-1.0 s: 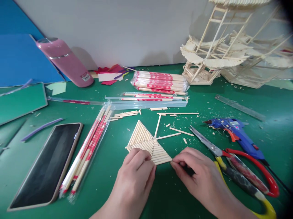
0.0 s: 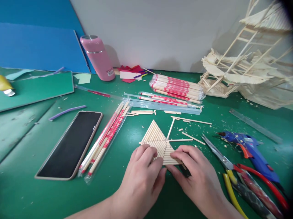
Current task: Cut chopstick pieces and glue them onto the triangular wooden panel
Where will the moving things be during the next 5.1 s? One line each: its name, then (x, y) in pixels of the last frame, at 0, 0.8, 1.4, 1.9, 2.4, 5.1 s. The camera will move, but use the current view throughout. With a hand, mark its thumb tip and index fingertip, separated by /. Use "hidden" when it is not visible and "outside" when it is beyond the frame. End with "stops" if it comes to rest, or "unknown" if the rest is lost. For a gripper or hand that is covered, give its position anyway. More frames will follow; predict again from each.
left hand: (161, 167)/(166, 168) (163, 160)/(164, 166) (163, 160)/(164, 165) (165, 159)/(164, 164) (175, 164)/(179, 149) (167, 176)/(172, 164)
right hand: (172, 165)/(171, 155) (189, 167)/(185, 165) (187, 167)/(183, 166) (188, 166)/(183, 166) (185, 166)/(182, 165) unknown

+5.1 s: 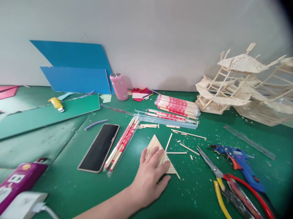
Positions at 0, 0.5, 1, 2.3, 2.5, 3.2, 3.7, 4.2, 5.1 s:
long wooden chopstick: (189, 134) (189, 134) (189, 134) (189, 134) (189, 134) (189, 134) (189, 134) (189, 134) (195, 129)
left hand: (166, 176)/(170, 167) (169, 173)/(173, 168) (169, 170)/(173, 166) (151, 139)/(154, 136) (149, 127)/(150, 127) unknown

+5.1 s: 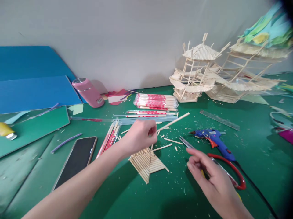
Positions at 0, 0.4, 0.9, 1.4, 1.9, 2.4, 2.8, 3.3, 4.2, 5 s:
long wooden chopstick: (172, 123) (161, 187) (159, 185) (170, 153) (154, 127) (149, 128) stops
short chopstick piece: hidden (132, 138) (132, 138) (132, 138) (134, 137) (137, 150) (152, 185) (157, 191) stops
short chopstick piece: hidden (130, 138) (130, 138) (130, 138) (133, 137) (135, 150) (150, 170) (154, 175) (151, 173) (154, 169)
left hand: (152, 133)/(153, 137) (138, 198)/(143, 204) (144, 186)/(148, 192) (129, 139)/(128, 144) (128, 139)/(129, 144) (135, 156)/(134, 162) (141, 192)/(141, 202) (150, 184)/(152, 186) (148, 180)/(150, 178) (151, 174)/(153, 178)
right hand: (190, 165)/(187, 152) (177, 179)/(173, 177) (176, 182)/(171, 177) (194, 158)/(191, 152) (166, 128)/(163, 126) (157, 134)/(153, 129) (163, 167)/(157, 166) (171, 175)/(165, 173) (171, 174)/(164, 171) (170, 171)/(164, 163)

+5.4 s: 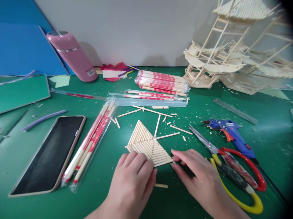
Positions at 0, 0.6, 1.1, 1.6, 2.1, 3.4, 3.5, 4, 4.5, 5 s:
short chopstick piece: (163, 163) (162, 163) (162, 163) (162, 163) (162, 162) (161, 162) (161, 162) (162, 162) (161, 162) (170, 162)
left hand: (152, 166)/(153, 171) (151, 165)/(152, 171) (151, 166)/(153, 171) (151, 165)/(153, 171) (152, 165)/(154, 170) (152, 165)/(153, 171) (151, 165)/(153, 171) (152, 165)/(153, 169) (152, 165)/(152, 169) (164, 166)/(167, 167)
right hand: (177, 164)/(171, 152) (176, 164)/(170, 153) (179, 164)/(171, 154) (184, 164)/(175, 153) (177, 163)/(173, 149) (185, 166)/(177, 148) (185, 166)/(177, 147) (181, 165)/(178, 147) (179, 163)/(175, 146) (178, 166)/(171, 152)

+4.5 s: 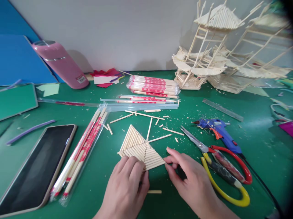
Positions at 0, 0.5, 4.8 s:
scissors with red and yellow handles: (204, 148) (204, 148) (182, 189)
short chopstick piece: (154, 166) (163, 165) (146, 183)
left hand: (146, 170)/(146, 174) (157, 169)/(161, 170) (156, 187)/(164, 198)
right hand: (171, 165)/(167, 149) (171, 168)/(164, 155) (189, 216)/(179, 181)

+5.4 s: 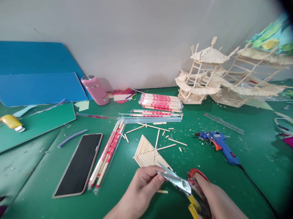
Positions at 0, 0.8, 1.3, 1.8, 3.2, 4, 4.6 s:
scissors with red and yellow handles: (185, 186) (187, 191) (188, 195) (194, 186) (187, 189) (198, 156) (198, 156)
short chopstick piece: (158, 173) (158, 174) (158, 180) (166, 175) (159, 174) (166, 170) (161, 175)
left hand: (167, 176)/(171, 185) (165, 177)/(167, 183) (168, 185)/(169, 192) (166, 176)/(168, 181) (165, 178)/(164, 184) (166, 173)/(171, 170) (150, 179)/(155, 167)

